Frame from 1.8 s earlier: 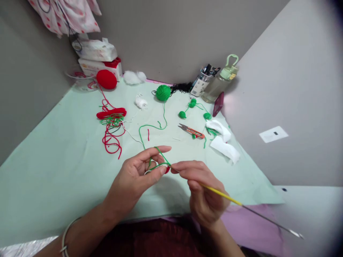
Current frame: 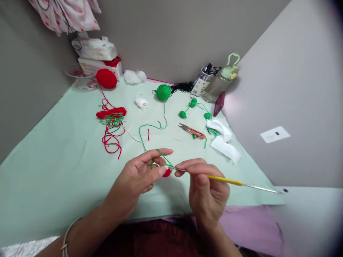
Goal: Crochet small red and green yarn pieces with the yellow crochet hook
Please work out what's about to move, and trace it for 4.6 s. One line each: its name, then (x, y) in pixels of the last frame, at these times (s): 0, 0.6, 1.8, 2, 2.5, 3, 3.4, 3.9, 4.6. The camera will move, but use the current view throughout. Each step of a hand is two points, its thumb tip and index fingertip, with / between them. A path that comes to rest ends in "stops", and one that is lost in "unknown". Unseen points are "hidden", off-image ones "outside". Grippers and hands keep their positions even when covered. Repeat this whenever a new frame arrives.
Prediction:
yellow crochet hook: (225, 180) (227, 193) (224, 196) (224, 197) (225, 200) (224, 171) (200, 196) (219, 170) (214, 166)
small red, white and green crochet piece: (167, 171) (168, 171) (177, 172) (172, 169) (172, 173) (171, 173) (169, 169) (163, 169) (170, 168)
left hand: (170, 163)/(172, 151) (170, 165)/(171, 151) (180, 166)/(179, 149) (177, 163)/(177, 146) (178, 167)/(177, 148) (173, 169)/(176, 149) (175, 162)/(174, 147) (168, 164)/(174, 152) (174, 165)/(174, 152)
right hand: (199, 174)/(187, 172) (191, 179)/(181, 176) unknown

